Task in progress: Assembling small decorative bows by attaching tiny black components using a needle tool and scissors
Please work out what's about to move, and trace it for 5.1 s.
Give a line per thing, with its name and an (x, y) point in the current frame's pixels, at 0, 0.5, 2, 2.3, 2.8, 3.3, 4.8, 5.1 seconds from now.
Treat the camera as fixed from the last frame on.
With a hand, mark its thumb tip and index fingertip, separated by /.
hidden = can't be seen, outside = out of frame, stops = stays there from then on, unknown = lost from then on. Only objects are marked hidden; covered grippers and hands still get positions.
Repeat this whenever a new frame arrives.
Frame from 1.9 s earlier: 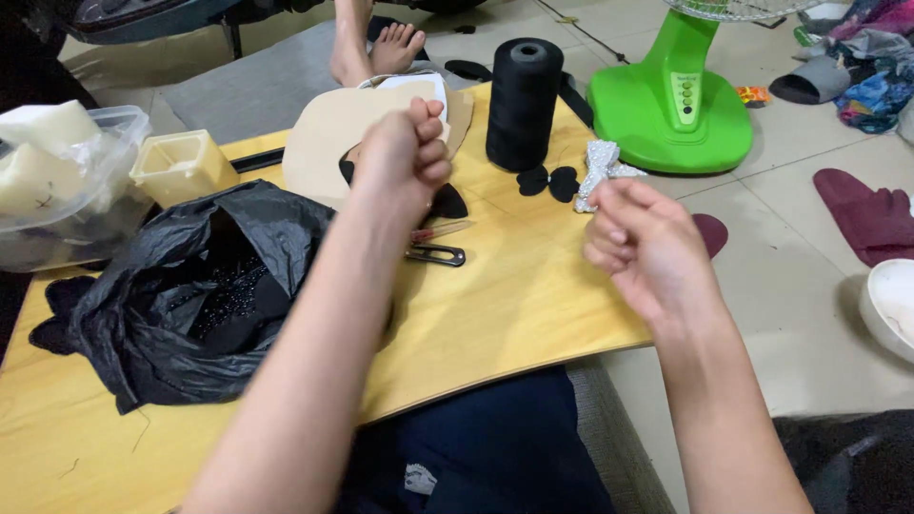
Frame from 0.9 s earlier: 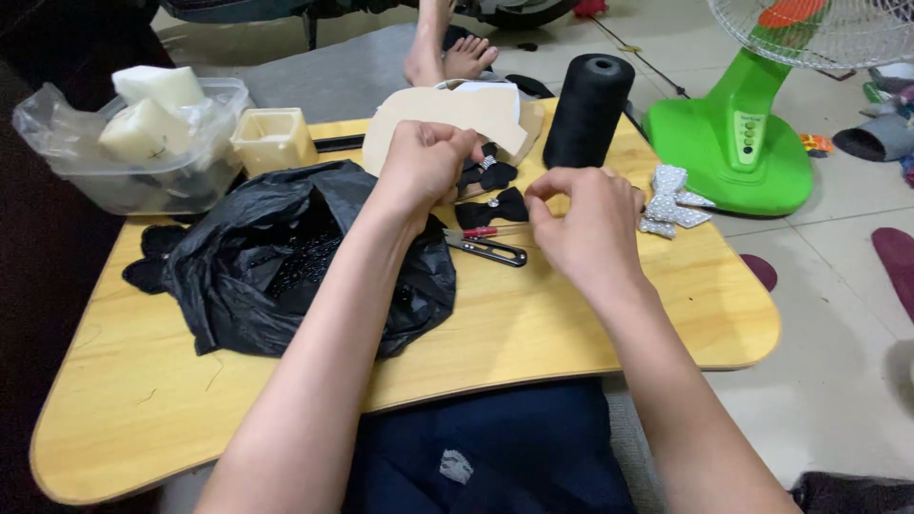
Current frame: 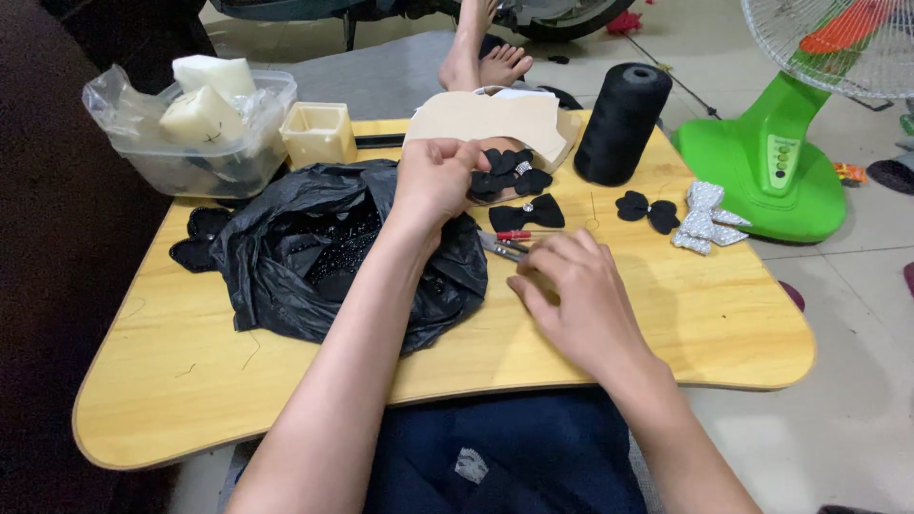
black thread snips: (507, 250) (569, 280) (575, 196) (600, 178) (621, 151) (630, 151) (588, 184) (582, 186)
strand of black thread: (500, 193) (566, 235) (518, 192) (532, 182) (546, 177) (573, 144) (559, 165) (557, 167)
left hand: (473, 149)/(489, 165) (468, 153)/(485, 170) (507, 197)/(524, 221) (513, 197)/(529, 222) (523, 203)/(533, 230) (575, 136)/(571, 145) (544, 159)/(554, 162) (542, 161)/(554, 166)
right hand: (514, 282)/(518, 275) (567, 291)/(569, 277) (525, 178)/(512, 180) (542, 163)/(538, 169) (562, 140)/(563, 148) (570, 137)/(574, 141) (583, 144)/(555, 188) (569, 147)/(553, 190)

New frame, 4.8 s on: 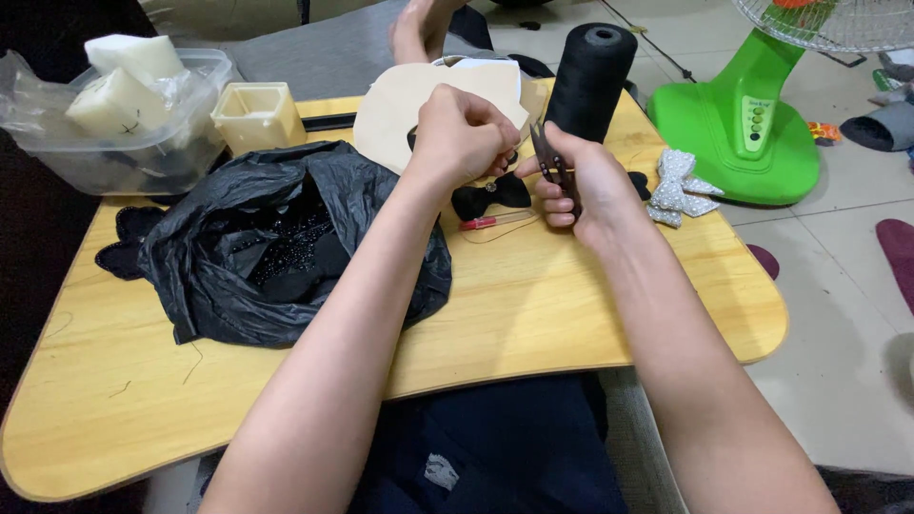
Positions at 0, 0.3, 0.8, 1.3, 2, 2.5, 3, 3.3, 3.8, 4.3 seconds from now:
black thread snips: (554, 164) (548, 167) (547, 166) (568, 141) (563, 161) (530, 182) stops
strand of black thread: (523, 146) (521, 147) (520, 152) (514, 140) (367, 165) (227, 188) (277, 212) (250, 228) (254, 223) (303, 215)
left hand: (506, 140)/(517, 142) (504, 142)/(518, 146) (507, 145)/(521, 154) (501, 130)/(514, 132) (134, 125)/(147, 114) (258, 180)/(247, 161) (121, 221)/(104, 242) (30, 278)/(32, 297) (44, 278)/(42, 293) (169, 217)/(176, 220)
right hand: (547, 121)/(520, 170) (533, 126)/(518, 172) (529, 121)/(524, 169) (563, 103)/(541, 142) (567, 158)/(554, 144) (204, 186)/(233, 239) (428, 171)/(434, 185) (429, 183)/(434, 196) (496, 142)/(485, 157) (422, 170)/(413, 206)

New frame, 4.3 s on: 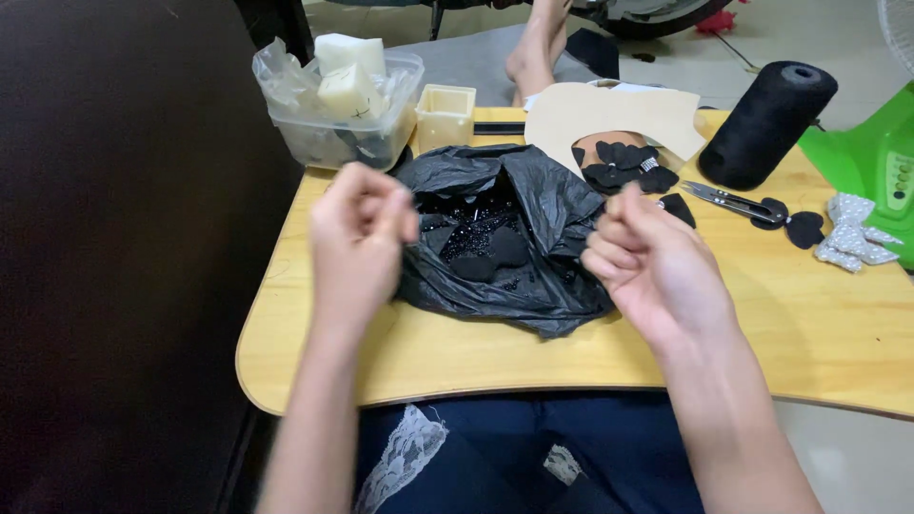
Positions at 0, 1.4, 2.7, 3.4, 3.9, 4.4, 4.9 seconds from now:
sewing needle: hidden (574, 248) (576, 260) (564, 270) (588, 229) (556, 253) (541, 249)
strand of black thread: (514, 207) (561, 230) (559, 243) (559, 237) (581, 257) (544, 242) (544, 236)
left hand: (401, 194)/(410, 196) (535, 215)/(535, 225) (525, 228)/(537, 234) (529, 202)/(541, 205) (556, 283)/(558, 292) (520, 232)/(527, 240) (530, 221)/(539, 225)
right hand: (629, 180)/(616, 211) (584, 234)/(592, 253) (579, 217)/(580, 251) (573, 247)/(577, 267) (597, 225)/(603, 240) (560, 233)/(562, 256) (557, 234)/(566, 249)

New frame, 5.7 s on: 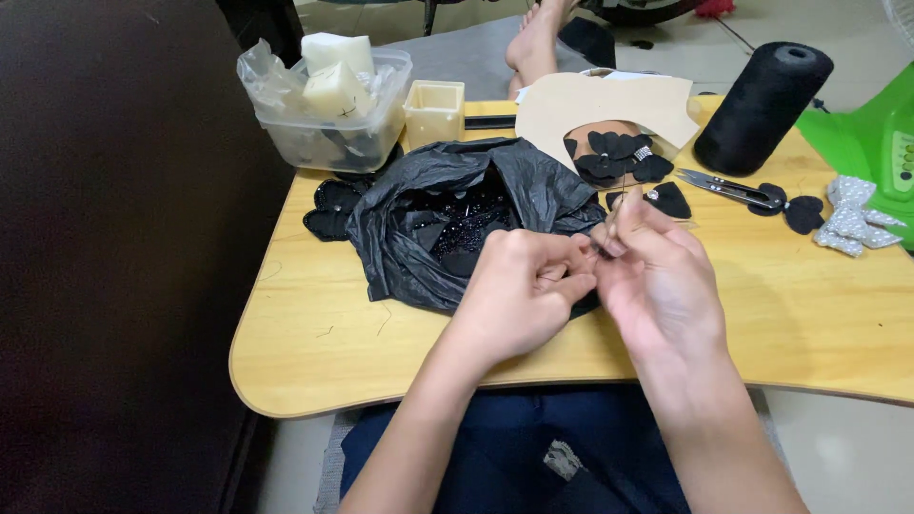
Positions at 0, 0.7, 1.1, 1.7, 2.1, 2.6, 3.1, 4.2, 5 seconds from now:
sewing needle: (624, 186) (686, 175) (715, 159) (630, 172) (588, 187) (597, 194) (593, 202) (768, 145) (742, 156)
strand of black thread: (603, 247) (586, 220) (585, 200) (601, 198) (592, 206) (594, 210) (584, 218) (550, 217) (547, 224)
left hand: (586, 284)/(587, 289) (508, 236)/(510, 238) (461, 205)/(470, 201) (576, 198)/(580, 194) (588, 204)/(589, 199) (583, 209)/(588, 210) (572, 224)/(574, 223) (347, 242)/(344, 251) (346, 254)/(333, 259)
right hand: (625, 194)/(612, 208) (677, 180)/(678, 191) (696, 179)/(703, 184) (616, 191)/(619, 224) (594, 200)/(588, 215) (601, 201)/(586, 195) (595, 209)/(595, 221) (766, 143)/(753, 161) (732, 164)/(729, 179)

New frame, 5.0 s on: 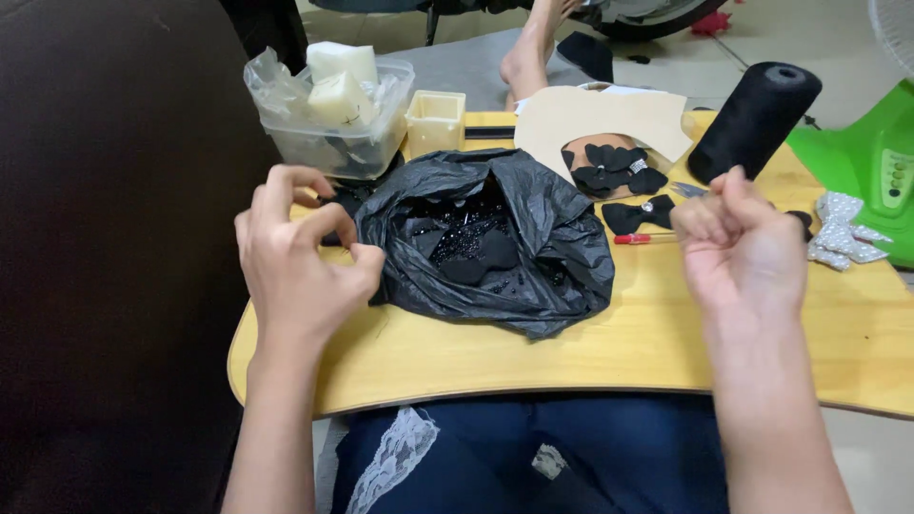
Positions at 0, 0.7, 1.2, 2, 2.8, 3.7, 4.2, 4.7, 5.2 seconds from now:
sewing needle: (737, 167) (520, 218) (505, 226) (521, 220) hidden (605, 198) (561, 215) (543, 227) (529, 228)
strand of black thread: (550, 228) (499, 221) (494, 224) (514, 224) (517, 214) (568, 228) (542, 234) (527, 249) (507, 248)
left hand: (355, 253)/(342, 258) (473, 216)/(466, 225) (477, 216)/(474, 223) (503, 218)/(508, 218) (400, 211)/(403, 213) (538, 238)/(545, 244) (511, 249)/(515, 257) (500, 261)/(487, 241) (479, 243)/(453, 218)
right hand: (727, 174)/(725, 189) (520, 223)/(521, 235) (505, 232)/(508, 241) (521, 219)/(517, 233) (585, 215)/(607, 229) (599, 204)/(595, 212) (559, 208)/(556, 225) (539, 215)/(536, 231) (521, 218)/(521, 240)

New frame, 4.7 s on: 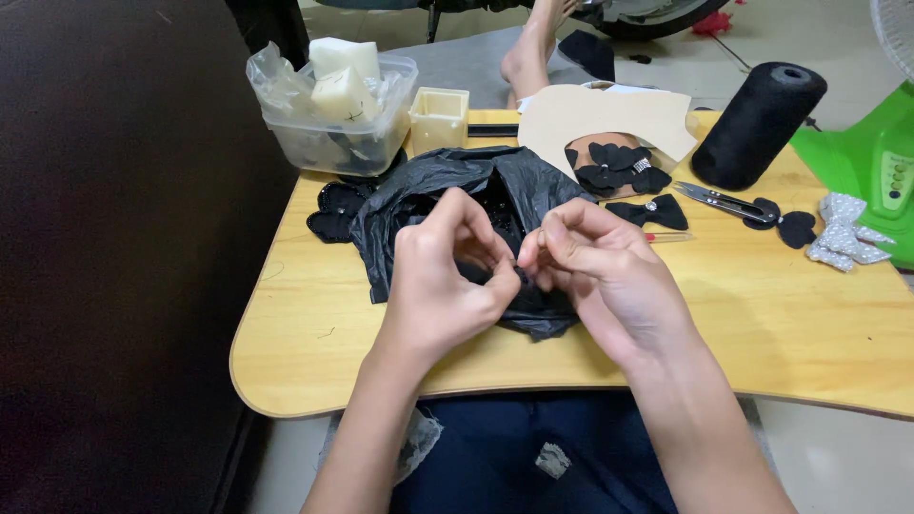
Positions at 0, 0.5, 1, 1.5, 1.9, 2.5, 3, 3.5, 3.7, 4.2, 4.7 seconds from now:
sewing needle: (546, 231) (531, 231) (556, 218) (584, 211) (587, 219) (547, 234) (537, 240) (519, 222) (513, 217) (564, 203) (589, 188)
strand of black thread: (530, 253) (510, 252) (508, 236) (497, 226) (549, 220) (540, 235) (505, 222) (510, 228) (516, 237) (541, 235) (561, 234)
left hand: (502, 265)/(489, 245) (482, 247)/(456, 221) (460, 230)/(427, 214) (399, 221)/(385, 208) (504, 215)/(518, 213) (528, 232)/(532, 239) (439, 188)/(459, 194) (507, 230)/(500, 188) (525, 256)/(528, 200) (520, 250)/(522, 266) (536, 252)/(544, 260)
right hand: (542, 219)/(539, 234) (524, 222)/(524, 244) (556, 210)/(553, 222) (594, 204)/(586, 227) (600, 212)/(595, 230) (552, 238)/(551, 242) (536, 246)/(531, 247) (530, 231)/(512, 211) (521, 226)/(502, 225) (555, 211)/(568, 225) (588, 190)/(579, 205)

